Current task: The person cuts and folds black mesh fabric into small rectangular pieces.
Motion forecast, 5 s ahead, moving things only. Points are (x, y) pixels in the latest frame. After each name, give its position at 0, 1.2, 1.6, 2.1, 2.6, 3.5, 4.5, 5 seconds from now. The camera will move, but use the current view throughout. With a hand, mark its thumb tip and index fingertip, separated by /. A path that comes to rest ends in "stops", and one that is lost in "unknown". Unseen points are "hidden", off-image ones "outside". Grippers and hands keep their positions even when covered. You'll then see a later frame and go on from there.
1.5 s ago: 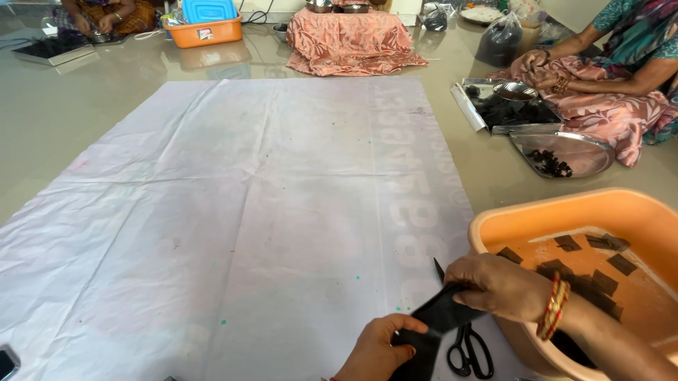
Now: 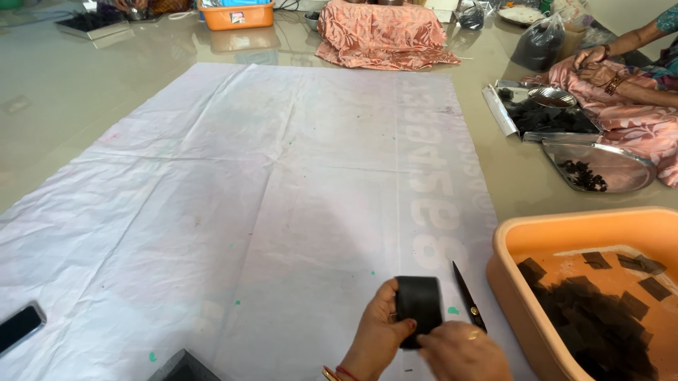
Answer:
black mesh fabric strip: (418, 307) (433, 345) (430, 346) (429, 348) (429, 329) (436, 336) (429, 355) (426, 358)
left hand: (413, 322)/(412, 284) (415, 360)/(431, 323) (413, 356)/(427, 319) (416, 339)/(422, 314) (409, 338)/(421, 320) (425, 331)/(431, 343) (413, 316)/(428, 322) (417, 320)/(428, 325)
right hand: (423, 347)/(426, 334) (443, 317)/(442, 323) (445, 320)/(446, 325) (441, 324)/(431, 311) (439, 341)/(427, 331) (450, 312)/(440, 303) (447, 331)/(434, 317) (447, 338)/(431, 323)

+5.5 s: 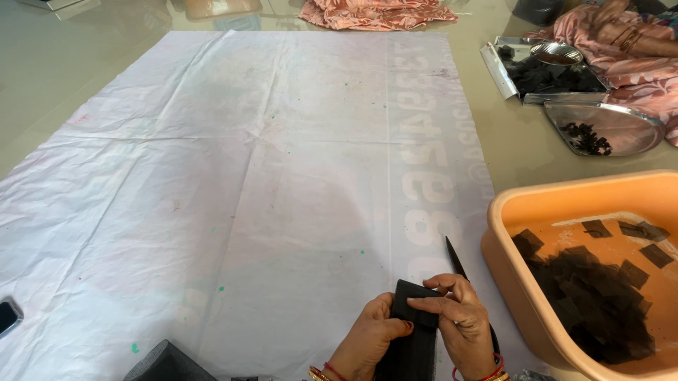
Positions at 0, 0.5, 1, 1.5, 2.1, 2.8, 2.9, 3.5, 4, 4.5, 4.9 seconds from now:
black mesh fabric strip: (414, 332) (417, 331) (424, 334) (417, 333) (406, 324) (423, 322) (425, 325) (427, 323) (410, 314) stops
left hand: (410, 324)/(415, 305) (411, 314)/(413, 312) (415, 325)/(409, 326) (411, 323)/(404, 323) (398, 301)/(400, 300) (397, 322)/(392, 316) (403, 332)/(402, 319) (414, 341)/(425, 312) (406, 319)/(404, 283) (404, 316)/(403, 281) (402, 304)/(405, 282)
right hand: (437, 314)/(414, 301) (433, 295)/(420, 293) (425, 300)/(423, 308) (419, 295)/(421, 304) (410, 308)/(404, 304) (445, 309)/(444, 304) (443, 304)/(442, 302) (445, 297)/(441, 291) (434, 313)/(419, 296) (434, 312)/(418, 294) (433, 319)/(414, 298)

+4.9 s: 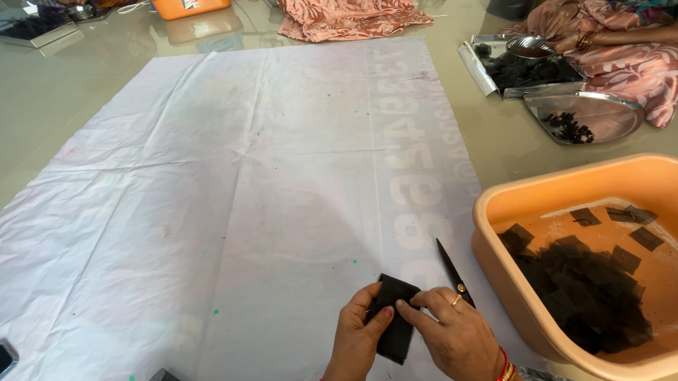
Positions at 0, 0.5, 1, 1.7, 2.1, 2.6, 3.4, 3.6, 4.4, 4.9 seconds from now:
black mesh fabric strip: (395, 320) (402, 310) (404, 303) (405, 313) (409, 317) (410, 319) (407, 332) (406, 333) (405, 333) (416, 337)
left hand: (392, 309)/(394, 286) (394, 311)/(398, 292) (395, 311)/(398, 284) (391, 299)/(401, 307) (395, 301)/(402, 317) (399, 303)/(404, 319) (385, 298)/(403, 307) (373, 290)/(401, 313) (389, 297)/(402, 310) (404, 305)/(407, 319)
right hand: (423, 322)/(401, 302) (438, 282)/(424, 271) (429, 326)/(406, 289) (420, 291)/(416, 310) (422, 292)/(421, 311) (419, 292)/(404, 294) (423, 306)/(408, 303) (423, 308)/(407, 304) (419, 311)/(406, 315) (423, 301)/(419, 309)

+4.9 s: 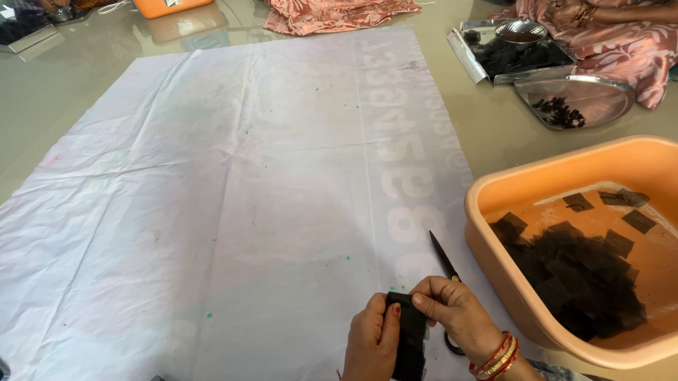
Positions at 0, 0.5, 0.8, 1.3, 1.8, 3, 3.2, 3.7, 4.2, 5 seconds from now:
black mesh fabric strip: (409, 333) (417, 339) (414, 345) (402, 329) (399, 326) (404, 317) (403, 321) (395, 330) (392, 325) (392, 321)
left hand: (395, 301)/(399, 315) (405, 310)/(404, 320) (408, 316)/(401, 324) (389, 316)/(398, 315) (383, 323)/(395, 317) (383, 313)/(379, 313) (386, 338)/(381, 339) (392, 319)/(385, 312) (380, 318)/(381, 324) (378, 320)/(381, 327)
right hand: (415, 296)/(412, 305) (409, 303)/(420, 313) (403, 300)/(416, 308) (414, 296)/(412, 306) (418, 289)/(414, 301) (424, 281)/(418, 291) (422, 284)/(417, 294) (411, 292)/(405, 297) (412, 293)/(405, 296) (419, 285)/(415, 293)

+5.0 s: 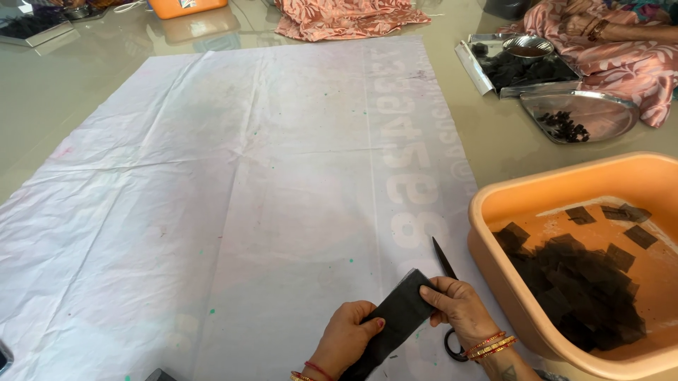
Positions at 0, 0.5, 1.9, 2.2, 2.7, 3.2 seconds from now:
black mesh fabric strip: (394, 321) (395, 310) (400, 274) (428, 292) (422, 301) (408, 301)
large black scissors: (456, 285) (456, 285) (487, 264) (504, 245) (500, 251) (519, 260)
left hand: (381, 319)/(383, 327) (378, 309)/(386, 314) (383, 285)/(391, 286) (406, 301)/(413, 299) (414, 295)/(419, 307) (406, 295)/(418, 294)
right hand: (422, 287)/(418, 295) (437, 280)/(430, 292) (484, 307)/(475, 307) (448, 288)/(469, 286) (437, 300)/(458, 294) (460, 289)/(458, 298)

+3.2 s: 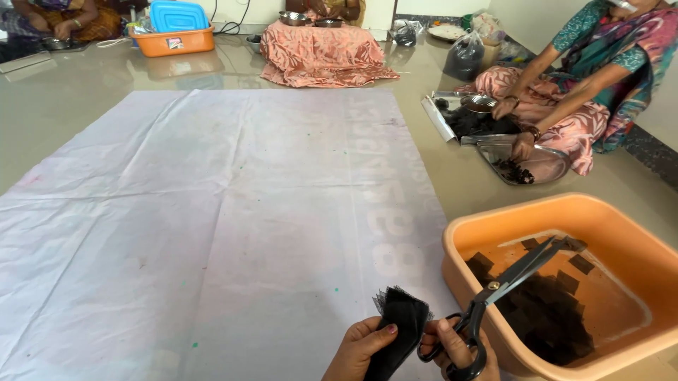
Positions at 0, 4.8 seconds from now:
black mesh fabric strip: (396, 330) outside
large black scissors: (493, 288) (436, 319)
left hand: (394, 324)/(405, 323) (403, 358)/(397, 363)
right hand: (443, 318)/(440, 327) outside

